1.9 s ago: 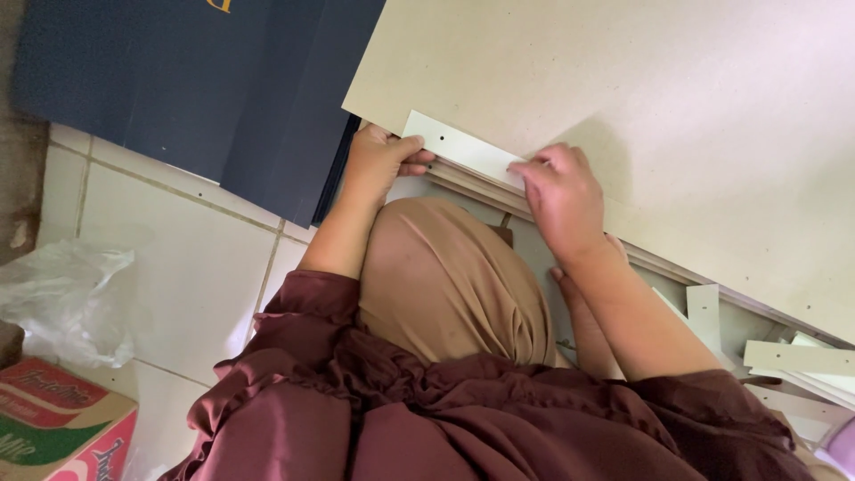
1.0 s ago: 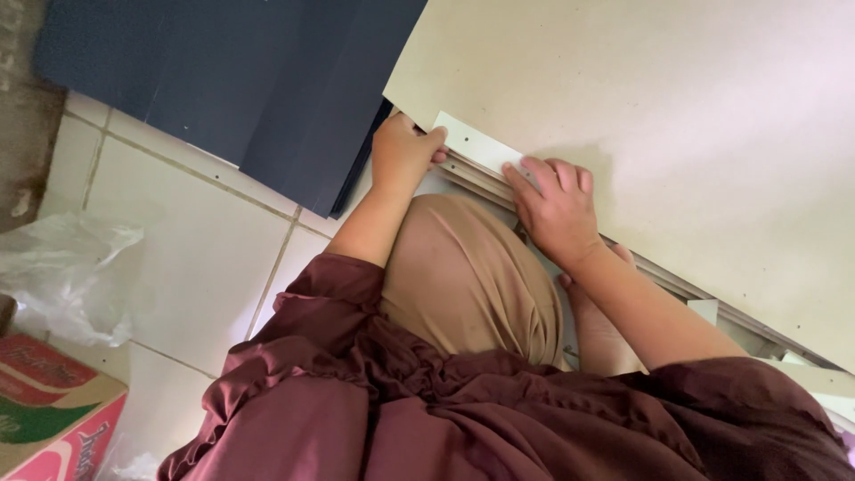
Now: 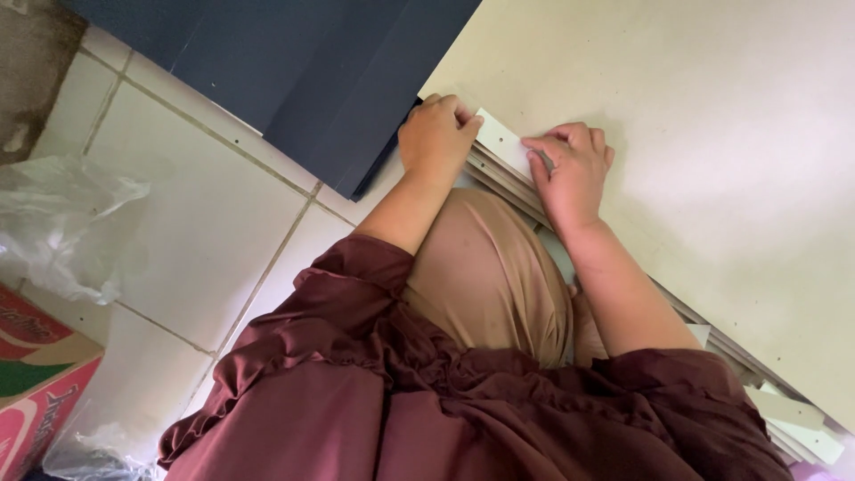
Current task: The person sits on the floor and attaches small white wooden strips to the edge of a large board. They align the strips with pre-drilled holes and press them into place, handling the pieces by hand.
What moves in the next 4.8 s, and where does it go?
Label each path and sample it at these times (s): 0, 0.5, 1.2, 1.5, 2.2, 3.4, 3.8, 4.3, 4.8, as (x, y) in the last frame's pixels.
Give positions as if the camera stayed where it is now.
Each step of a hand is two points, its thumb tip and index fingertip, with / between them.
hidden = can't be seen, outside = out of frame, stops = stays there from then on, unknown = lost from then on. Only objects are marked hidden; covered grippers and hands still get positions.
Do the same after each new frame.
white two-hole strip: (518, 154) (516, 154) (525, 156) (533, 163) (524, 156) (531, 145) (524, 145) stops
large beige board sheet: (671, 126) (671, 126) (671, 126) (671, 126) (671, 126) (748, 156) (756, 162) (735, 164) (719, 155)
left hand: (479, 121)/(464, 127) (476, 121)/(463, 127) (477, 118)/(464, 122) (525, 157)/(505, 57) (504, 127)/(466, 52) (529, 125)/(506, 130) (531, 130)/(502, 133) (529, 134)/(498, 138) (530, 140)/(489, 138)
right hand: (532, 156)/(528, 148) (531, 156)/(529, 150) (566, 195)/(563, 190) (567, 196)/(561, 190) (512, 194)/(524, 142) (567, 225)/(605, 188) (563, 190)/(566, 170) (563, 176)/(570, 172) (564, 173)/(569, 178)

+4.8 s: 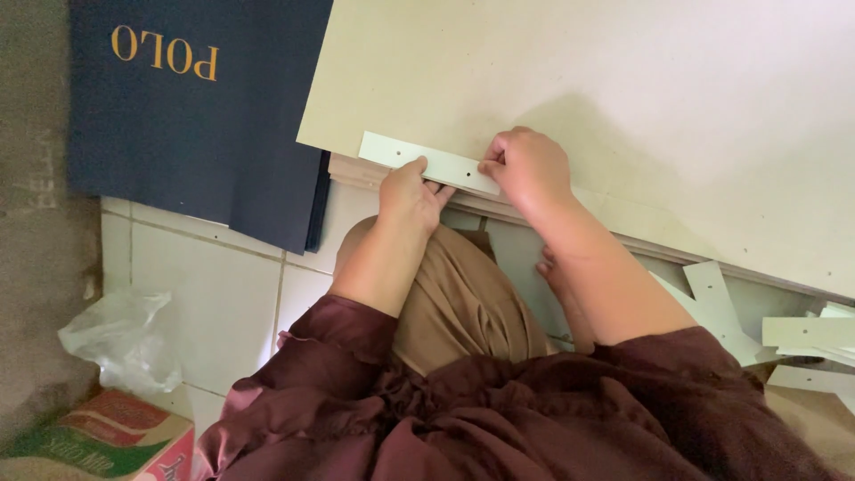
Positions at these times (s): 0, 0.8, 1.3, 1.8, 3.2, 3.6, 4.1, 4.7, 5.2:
white two-hole strip: (432, 163) (431, 167) (430, 173) (425, 179) (421, 199) (427, 204) (421, 228) (401, 187) (414, 185)
large beige board sheet: (598, 102) (602, 100) (609, 97) (622, 88) (632, 103) (655, 98) (673, 111) (674, 58) (711, 55)
left hand: (427, 155)/(405, 161) (392, 152)/(376, 152) (398, 148)/(384, 153) (382, 129)/(390, 136) (381, 131)/(384, 150) (409, 133)/(394, 149) (411, 128)/(412, 142) (460, 128)/(434, 140) (449, 125)/(439, 133)
right hand: (482, 167)/(492, 169) (489, 174)/(481, 169) (482, 181)/(487, 178) (481, 186)/(479, 163) (490, 194)/(480, 173) (502, 203)/(485, 188) (538, 244)/(540, 206) (684, 292)/(688, 268) (667, 284)/(670, 263)

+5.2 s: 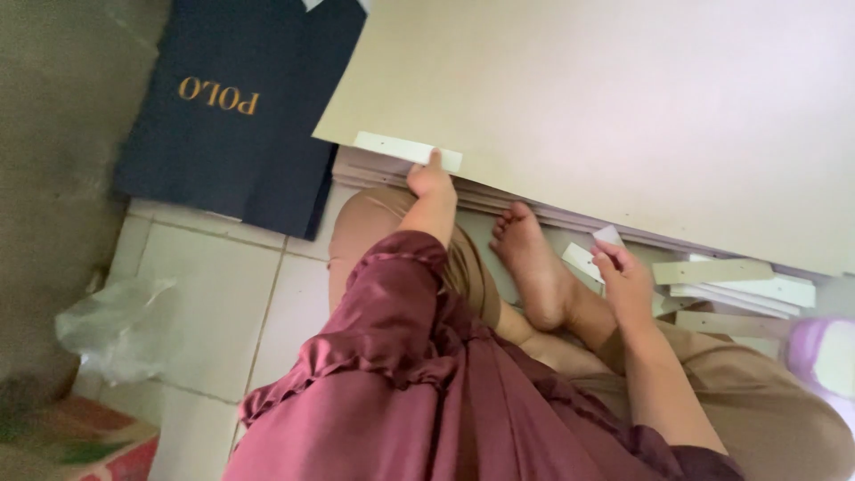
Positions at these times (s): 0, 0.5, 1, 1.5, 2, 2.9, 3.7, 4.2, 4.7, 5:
white two-hole strip: (409, 151) (332, 132) (317, 142) (324, 143) (324, 146) (300, 178) stops
large beige board sheet: (588, 91) (545, 98) (515, 92) (520, 86) (528, 89) (517, 112) (503, 139) (500, 136) (492, 143) (489, 148)
white two-hole strip: (617, 254) (617, 254) (617, 254) (641, 261) (713, 244) (608, 210) (639, 261) (597, 221) (578, 230) (578, 224)
left hand: (428, 149)/(420, 161) (380, 133)/(370, 139) (358, 147)/(355, 143) (360, 143)/(340, 137) (388, 149)/(383, 160) (526, 219)/(527, 215) (530, 220)/(544, 244) (519, 214)/(527, 223) (513, 220)/(517, 233) (518, 227)/(523, 226)
right hand: (600, 256)/(599, 241) (653, 243)/(643, 247) (686, 263)/(675, 264) (601, 246)/(638, 244) (670, 232)/(683, 232) (551, 228)/(554, 200) (582, 270)/(592, 236) (538, 236)/(547, 210) (590, 230)/(590, 213) (638, 244)/(634, 238)

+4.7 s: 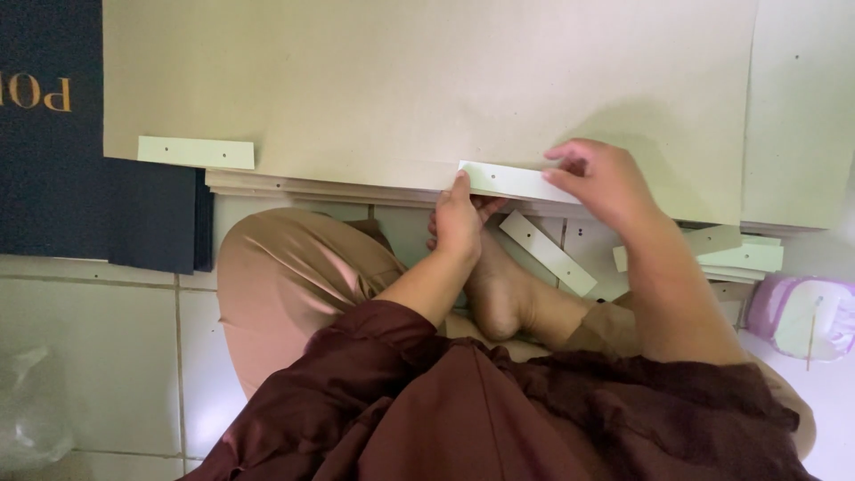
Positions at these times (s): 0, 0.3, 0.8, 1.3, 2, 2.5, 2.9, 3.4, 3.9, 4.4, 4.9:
large beige board sheet: (425, 73) (422, 80) (423, 83) (407, 86) (413, 90) (419, 83) (420, 84) (424, 87) (427, 87) stops
white two-hole strip: (532, 184) (532, 173) (640, 84) (643, 67) (502, 166) (508, 165) (508, 165) (513, 166) (508, 167) (509, 165) (510, 160)
left hand: (460, 171)/(468, 181) (467, 176)/(473, 172) (477, 202)/(474, 185) (481, 195)/(480, 179) (482, 188)/(480, 176) (477, 198)/(472, 178) (475, 187)/(470, 176) (471, 170)/(472, 171) (471, 175)/(470, 175) (471, 172)/(470, 172) (471, 166)/(476, 166)
right hand: (547, 178)/(547, 156) (600, 187)/(596, 179) (592, 164)/(587, 155) (594, 158)/(590, 149) (571, 161)/(563, 156) (578, 157)/(568, 152) (577, 156)/(566, 151) (581, 157)/(573, 150) (575, 155)/(566, 150) (575, 153)/(565, 150) (568, 154)/(565, 153)

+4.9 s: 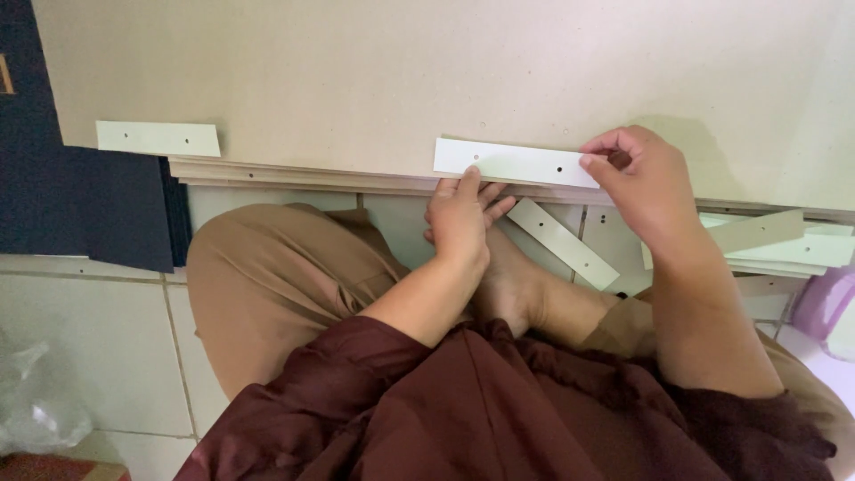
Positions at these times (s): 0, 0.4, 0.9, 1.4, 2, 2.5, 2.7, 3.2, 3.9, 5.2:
white two-hole strip: (517, 163) (517, 162) (521, 170) (585, 117) (528, 162) (526, 161) (527, 159) (529, 158) (527, 159) (521, 154)
left hand: (472, 170)/(478, 167) (471, 167)/(478, 161) (485, 167)/(497, 179) (471, 182)/(477, 175) (476, 183)/(472, 169) (478, 182)/(476, 168) (477, 174)/(476, 169) (466, 154)/(475, 162) (476, 157)/(476, 162) (463, 172)/(462, 157)
right hand: (587, 160)/(584, 157) (528, 144)/(535, 152) (461, 144)/(452, 154) (694, 90)/(703, 40) (598, 174)/(608, 149) (594, 173)/(603, 147) (594, 169)/(605, 144) (601, 163)/(607, 142) (596, 163)/(603, 142) (588, 159)/(597, 142)

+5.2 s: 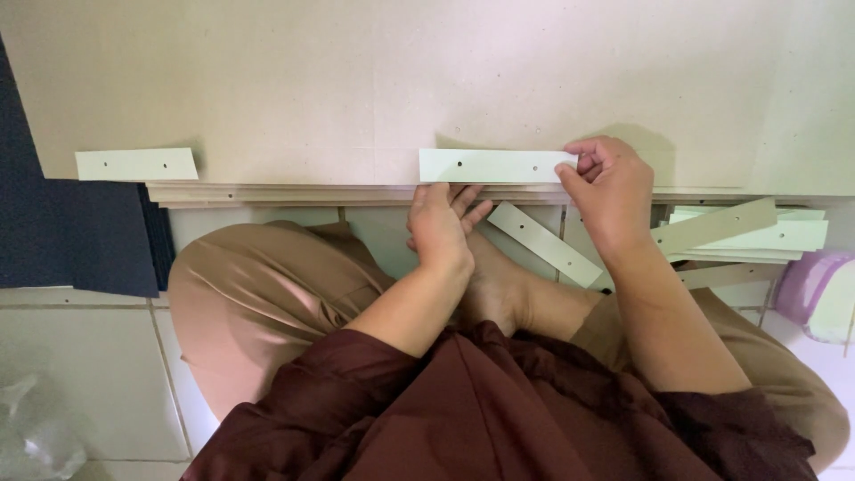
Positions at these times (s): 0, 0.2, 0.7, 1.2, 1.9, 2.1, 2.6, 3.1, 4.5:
large beige board sheet: (394, 73) (394, 72) (394, 72) (394, 70) (391, 72) (391, 72) (391, 74) (392, 73) (412, 66)
left hand: (442, 186)/(441, 171) (449, 194)/(447, 177) (447, 180)/(447, 175) (447, 179)/(445, 173) (444, 176)/(445, 171) (444, 176)/(446, 170) (423, 171)/(440, 174) (450, 173)/(449, 172) (530, 167)/(532, 171)

